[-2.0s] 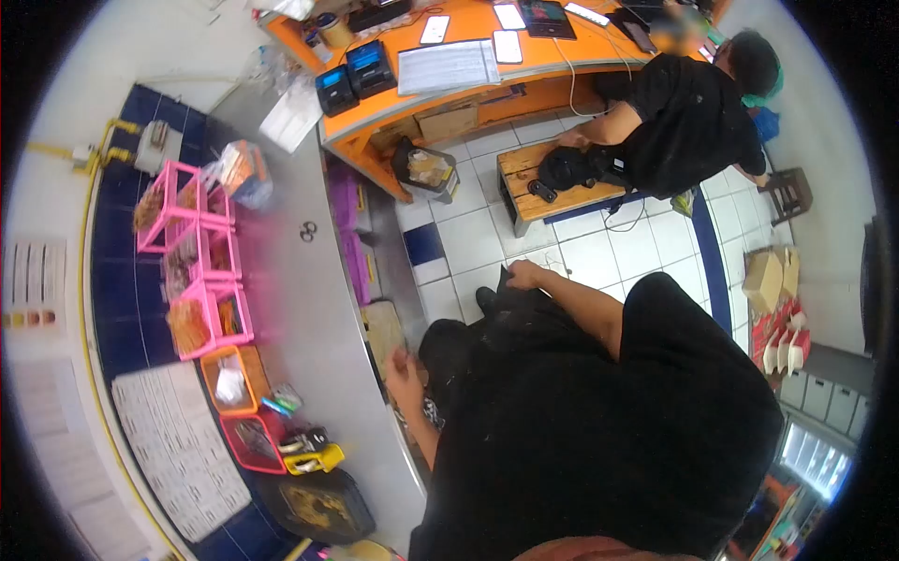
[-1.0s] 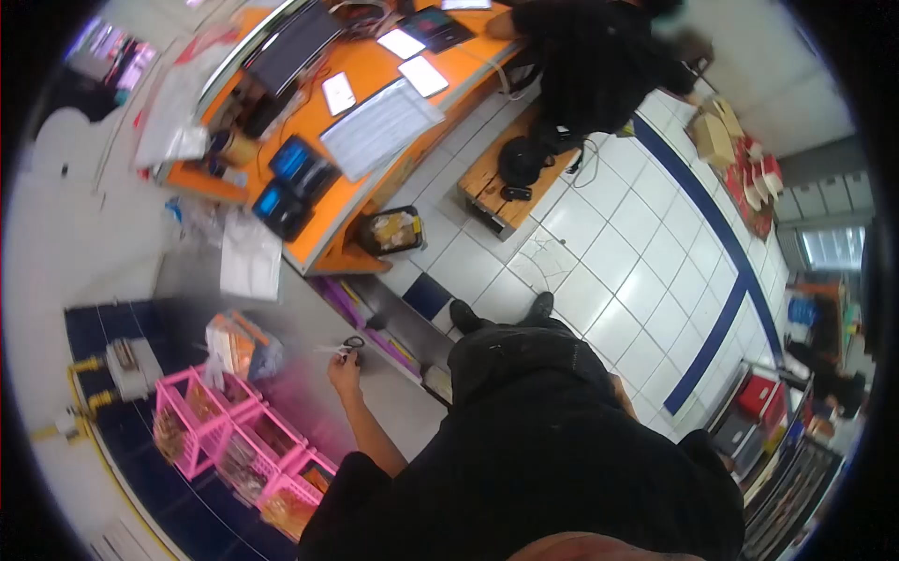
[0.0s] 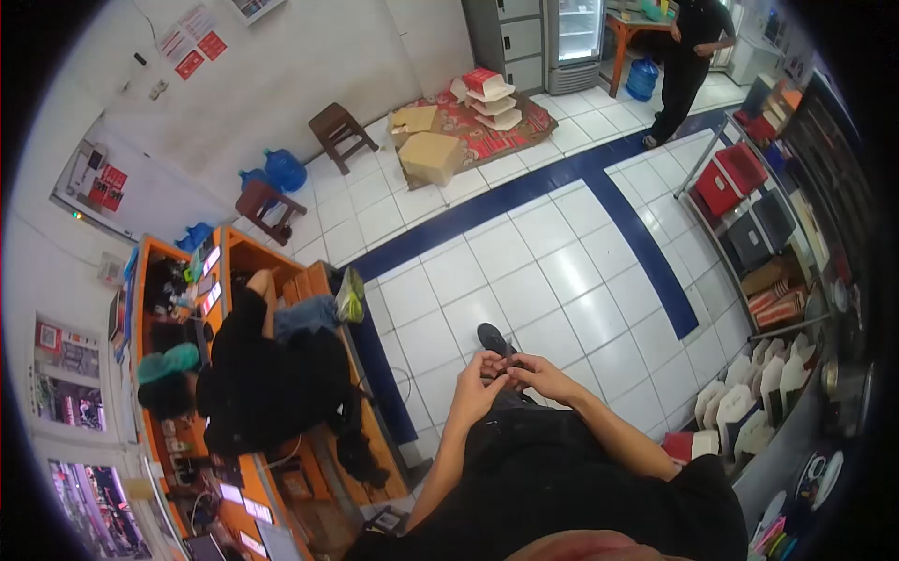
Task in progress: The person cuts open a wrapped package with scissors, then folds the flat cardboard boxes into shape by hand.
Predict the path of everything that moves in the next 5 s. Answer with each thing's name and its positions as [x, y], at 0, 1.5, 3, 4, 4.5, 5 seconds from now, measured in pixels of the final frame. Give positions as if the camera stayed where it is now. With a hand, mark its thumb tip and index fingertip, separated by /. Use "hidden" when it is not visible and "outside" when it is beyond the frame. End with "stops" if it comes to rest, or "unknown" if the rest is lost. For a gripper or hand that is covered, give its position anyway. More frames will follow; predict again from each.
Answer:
black-handled scissors: [501, 367] [330, 82] [389, 121] [400, 108] [364, 109] [366, 111]
left hand: [509, 374]/[500, 360] [328, 84]/[332, 87] [358, 91]/[368, 91] [383, 88]/[387, 87] [388, 118]/[394, 120] [399, 118]/[400, 120]
right hand: [509, 374]/[499, 370] [330, 88]/[335, 89] [390, 118]/[392, 124] [402, 111]/[403, 114] [362, 111]/[365, 113] [365, 111]/[366, 114]

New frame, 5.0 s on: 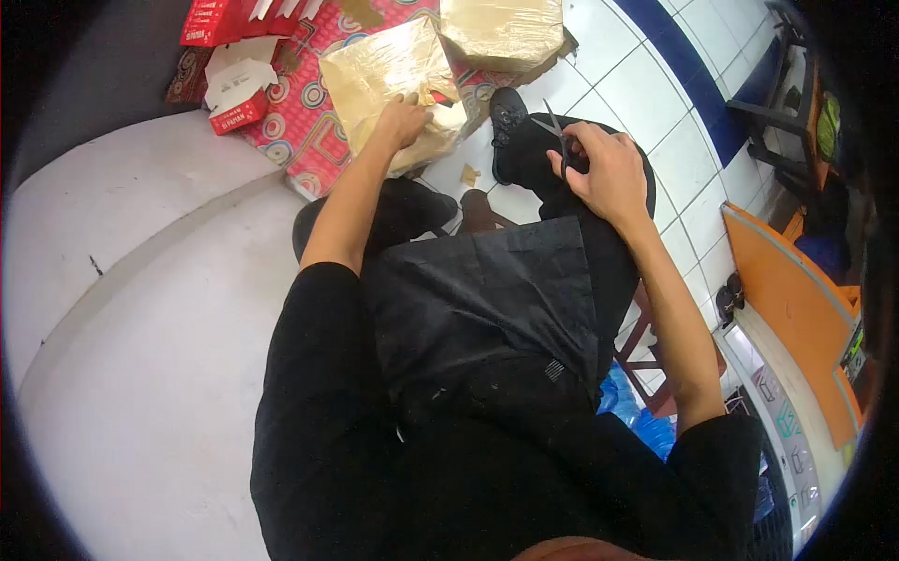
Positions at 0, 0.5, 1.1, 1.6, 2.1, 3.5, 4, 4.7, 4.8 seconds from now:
black-handled scissors: [563, 137] [558, 139] [546, 131] [541, 131] [539, 129] [540, 129] [531, 126] [394, 169] [392, 171]
tan plastic-wrapped package: [393, 93] [394, 91] [392, 93] [395, 95] [394, 93] [395, 99] [395, 105] [406, 117] [410, 117]
left hand: [417, 126]/[421, 121] [414, 142]/[423, 130] [404, 135]/[383, 132] [401, 126]/[378, 115] [407, 126]/[390, 103] [368, 143]/[345, 112] [374, 145]/[346, 125] [371, 172]/[373, 170] [372, 173]/[372, 169]
right hand: [556, 154]/[571, 137] [550, 158]/[566, 142] [538, 148]/[554, 129] [534, 147]/[548, 129] [535, 147]/[550, 130] [538, 145]/[552, 129] [530, 143]/[541, 123] [387, 183]/[412, 167] [383, 186]/[406, 170]

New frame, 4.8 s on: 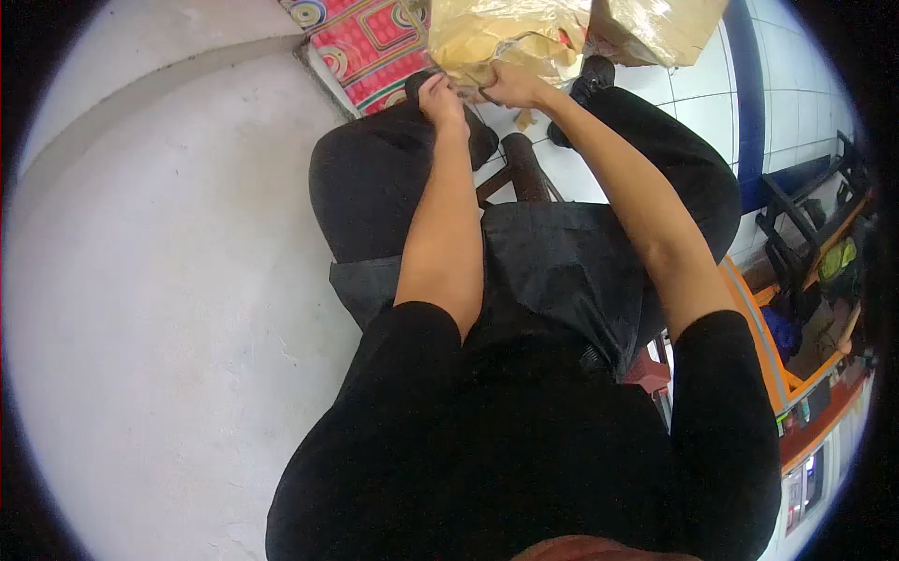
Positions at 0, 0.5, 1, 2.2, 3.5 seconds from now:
black-handled scissors: [479, 90] [480, 74] [467, 52] [525, 111] hidden
left hand: [440, 78]/[438, 72] [449, 69]/[444, 67] [461, 68]/[443, 67] [459, 56]/[442, 33] [436, 29]/[424, 26]
right hand: [465, 103]/[493, 94] [457, 86]/[478, 75] [448, 53]/[459, 51] [519, 117]/[524, 78] [542, 119]/[535, 99]

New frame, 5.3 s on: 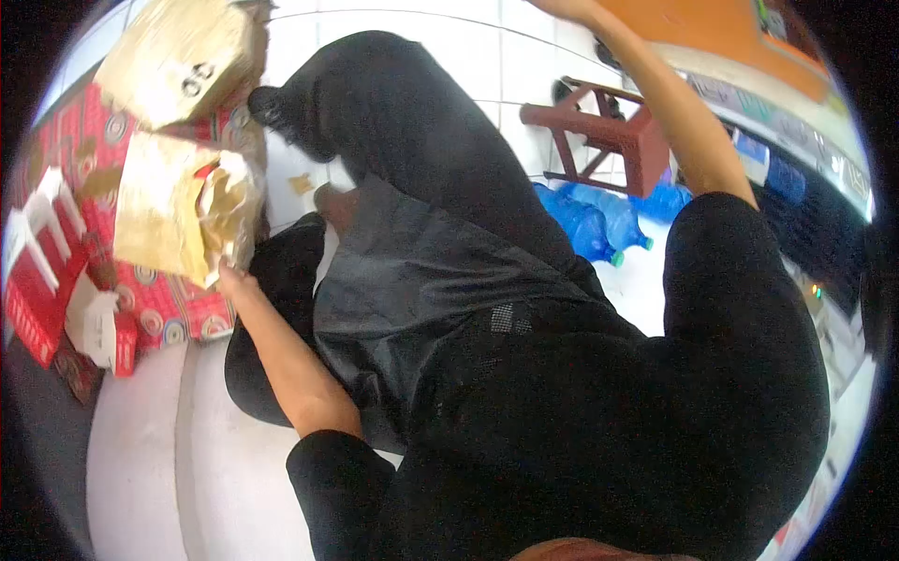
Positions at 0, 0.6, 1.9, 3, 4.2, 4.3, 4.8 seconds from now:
stack of flat red-and-white cardboard boxes: hidden [215, 222] [313, 252] [587, 238] [541, 124] [572, 94] [699, 83]
brown plastic stool with woven top: [607, 136] [607, 136] [626, 143] [636, 88] [408, 70] [419, 88] [419, 88]
torn scrap of tan paper: hidden hidden hidden hidden outside [558, 3] hidden

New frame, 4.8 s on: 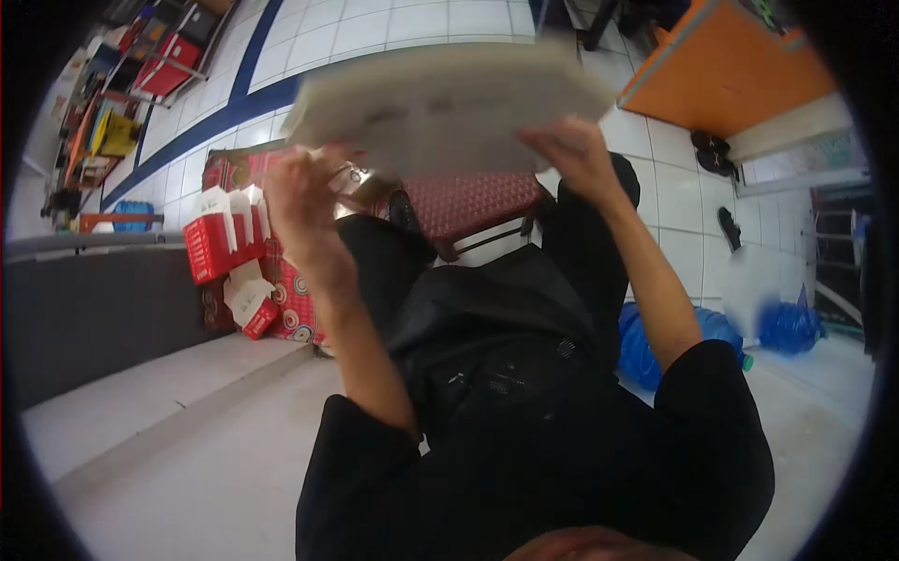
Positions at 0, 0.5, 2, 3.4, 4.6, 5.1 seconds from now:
stack of flat red-and-white cardboard boxes: [449, 112] [452, 161] [453, 170] [455, 168] [455, 124] [460, 123]
left hand: [307, 175]/[302, 155] [418, 180]/[399, 179] [439, 252]/[396, 216] [429, 240]/[415, 221] [415, 164]/[415, 151] [413, 150]/[413, 140]
right hand: [522, 149]/[515, 132] [488, 133]/[501, 104] [527, 214]/[522, 179] [531, 212]/[524, 190] [502, 127]/[509, 111] [526, 146]/[515, 136]

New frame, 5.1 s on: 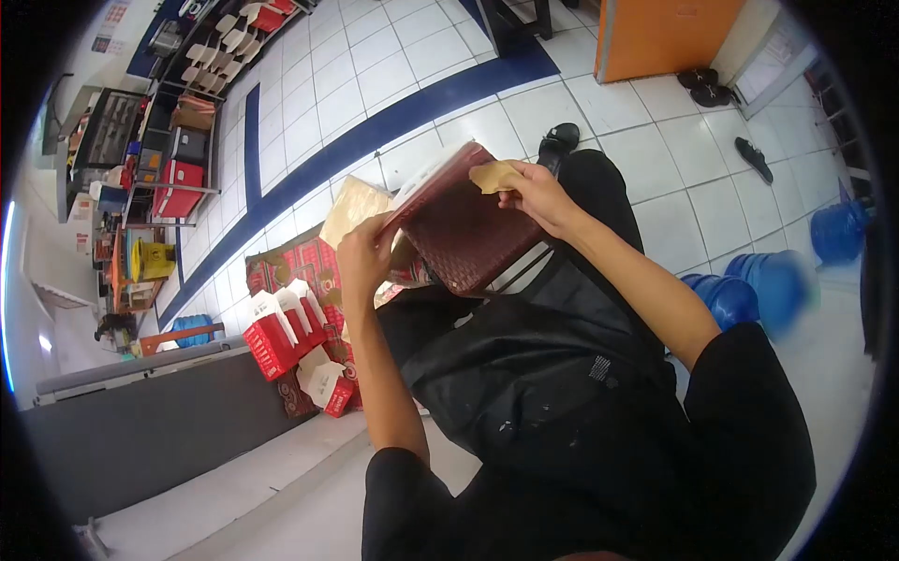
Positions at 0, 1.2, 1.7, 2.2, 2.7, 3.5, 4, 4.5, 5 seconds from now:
stack of flat red-and-white cardboard boxes: [427, 182] [455, 224] [455, 222] [456, 223] [454, 222] [445, 211] [447, 210] [459, 235] [447, 216]
torn scrap of tan paper: [494, 175] [504, 296] [504, 296] [504, 296] [504, 296] [504, 296] [504, 296] hidden hidden
left hand: [395, 225]/[393, 215] [459, 307]/[423, 290] [462, 305]/[444, 289] [463, 307]/[448, 289] [459, 306]/[444, 286] [455, 261]/[449, 255] [462, 275]/[456, 268] [467, 304]/[458, 285] [429, 274]/[436, 258]
right hand: [494, 179]/[483, 172] [533, 243]/[520, 208] [542, 225]/[531, 221] [545, 239]/[527, 215] [507, 256]/[497, 250] [489, 234]/[483, 229] [501, 245]/[489, 235] [509, 269]/[503, 262] [475, 237]/[476, 230]

